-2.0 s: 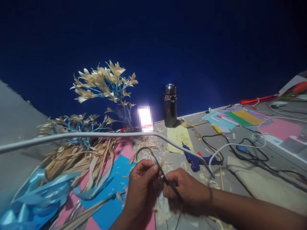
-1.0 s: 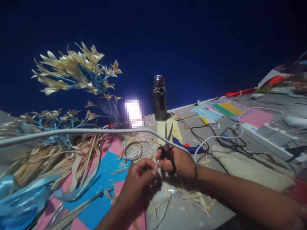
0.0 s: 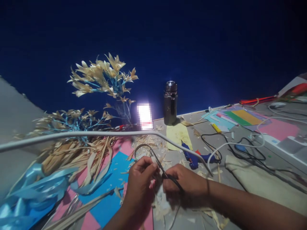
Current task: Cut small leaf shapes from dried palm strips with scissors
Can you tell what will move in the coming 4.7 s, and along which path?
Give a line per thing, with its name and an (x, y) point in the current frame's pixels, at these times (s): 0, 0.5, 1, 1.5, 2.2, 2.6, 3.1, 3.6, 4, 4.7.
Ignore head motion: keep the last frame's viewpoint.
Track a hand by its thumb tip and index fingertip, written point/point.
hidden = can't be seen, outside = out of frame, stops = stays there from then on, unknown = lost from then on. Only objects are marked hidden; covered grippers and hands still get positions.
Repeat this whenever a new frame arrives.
black-handled scissors: (164, 174) (164, 174) (166, 174) (167, 178) (166, 177) (166, 177) (167, 176) (177, 152) (176, 153) (177, 147)
small dried palm piece: (156, 165) (155, 164) (152, 163) (151, 166) (150, 165) (150, 164) (151, 163) (165, 170) (167, 174) hidden
left hand: (159, 164)/(154, 168) (159, 165)/(153, 169) (153, 165)/(150, 168) (152, 167)/(149, 168) (151, 163)/(147, 166) (150, 163)/(150, 164) (151, 163)/(147, 164) (165, 168)/(161, 173) (169, 173)/(164, 178) (159, 157)/(155, 162)
right hand: (159, 189)/(170, 194) (160, 189)/(172, 196) (168, 193)/(174, 197) (168, 197)/(179, 199) (167, 197)/(178, 198) (168, 197)/(179, 198) (167, 196)/(178, 196) (166, 170)/(167, 162) (166, 176)/(168, 167) (168, 165)/(170, 162)

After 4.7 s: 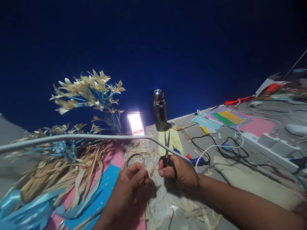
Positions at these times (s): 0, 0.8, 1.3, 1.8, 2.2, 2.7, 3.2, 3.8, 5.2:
black-handled scissors: (167, 155) (170, 150) (167, 153) (166, 159) (162, 164) (167, 162) (167, 170) (167, 169) (158, 186)
pale dried palm strip: hidden hidden hidden (154, 175) (153, 178) (155, 186) (159, 195) (158, 191) (142, 175)
left hand: (149, 167)/(146, 173) (133, 138)/(131, 143) (144, 174)/(143, 180) (153, 172)/(150, 176) (158, 180)/(154, 186) (143, 181)/(145, 184) (153, 189)/(154, 196) (148, 186)/(153, 192) (143, 173)/(139, 177)
right hand: (158, 175)/(161, 171) (161, 161)/(165, 162) (158, 165)/(164, 165) (155, 182)/(158, 172) (154, 192)/(159, 180) (162, 189)/(162, 181) (164, 200)/(165, 191) (163, 198)/(164, 188) (156, 205)/(164, 207)

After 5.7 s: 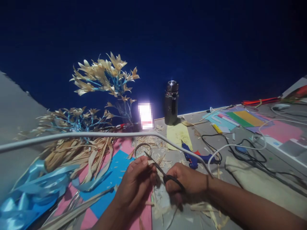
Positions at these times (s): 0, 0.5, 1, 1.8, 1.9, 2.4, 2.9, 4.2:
black-handled scissors: (164, 174) (175, 156) (176, 155) (165, 172) (165, 171) (164, 173) (164, 174) (167, 164)
pale dried palm strip: (150, 162) (163, 173) (167, 176) (153, 162) stops
left hand: (152, 162)/(148, 164) (162, 170)/(160, 175) (167, 173)/(165, 180) (155, 162)/(151, 164) (154, 163)/(151, 164) (155, 163)/(151, 165) (155, 163)/(151, 165) (157, 166)/(152, 167)
right hand: (162, 191)/(174, 198) (163, 178)/(165, 168) (168, 180)/(168, 171) (162, 188)/(167, 190) (160, 191)/(166, 191) (160, 190)/(171, 193) (159, 188)/(167, 193) (159, 184)/(164, 180)

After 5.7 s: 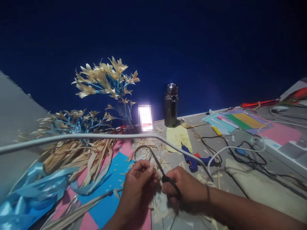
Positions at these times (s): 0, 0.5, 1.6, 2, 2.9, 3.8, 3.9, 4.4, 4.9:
black-handled scissors: (164, 175) (169, 183) (169, 181) (169, 182) (171, 177) (176, 152) (169, 165) (164, 174) (170, 163)
pale dried palm strip: (154, 168) (151, 173) (151, 170) (151, 170) (151, 169) (159, 167) (157, 170) (153, 167) (160, 170)
left hand: (155, 167)/(149, 168) (151, 173)/(150, 171) (152, 169)/(150, 169) (152, 171)/(151, 169) (152, 168)/(149, 170) (161, 170)/(157, 173) (157, 168)/(152, 168) (153, 166)/(147, 165) (160, 172)/(154, 173)
right hand: (159, 191)/(169, 197) (172, 204)/(180, 204) (171, 203)/(181, 201) (171, 204)/(181, 202) (170, 194)/(184, 194) (164, 170)/(166, 167) (161, 185)/(165, 181) (159, 193)/(165, 196) (162, 185)/(165, 179)

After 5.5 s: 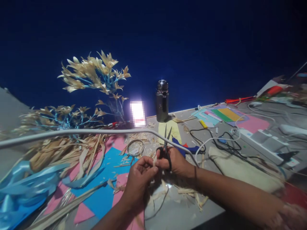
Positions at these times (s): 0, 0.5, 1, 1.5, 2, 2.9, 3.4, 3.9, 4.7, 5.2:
black-handled scissors: (165, 148) (164, 147) (165, 146) (165, 145) (174, 130) (175, 135) (161, 151) (160, 154) (159, 155) (161, 150)
pale dried palm strip: (155, 163) (156, 165) (157, 169) (156, 167) hidden hidden hidden hidden hidden hidden
small dried palm piece: hidden hidden hidden hidden hidden (161, 143) (151, 144) (150, 147) stops
left hand: (159, 167)/(153, 168) (159, 171)/(151, 174) stops
right hand: (153, 166)/(157, 158) (155, 167)/(156, 161) (158, 166)/(157, 161) (158, 163)/(159, 158) (166, 143)/(167, 143) (162, 144)/(165, 141) (159, 164)/(166, 167) (160, 167)/(170, 171) (161, 168)/(170, 173) (159, 161)/(168, 169)

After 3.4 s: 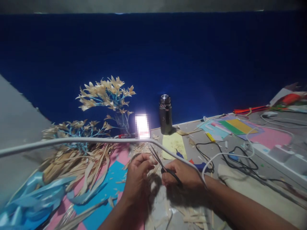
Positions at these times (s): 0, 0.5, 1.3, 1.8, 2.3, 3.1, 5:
black-handled scissors: (163, 167) (161, 171) (161, 173) (164, 166) (165, 172) (165, 171) (168, 163)
right hand: (160, 183)/(168, 187) (162, 187)/(173, 193) (163, 188)/(173, 195) (160, 179)/(171, 189) (167, 188)/(174, 191) (168, 185)/(173, 189) (160, 174)/(164, 168)

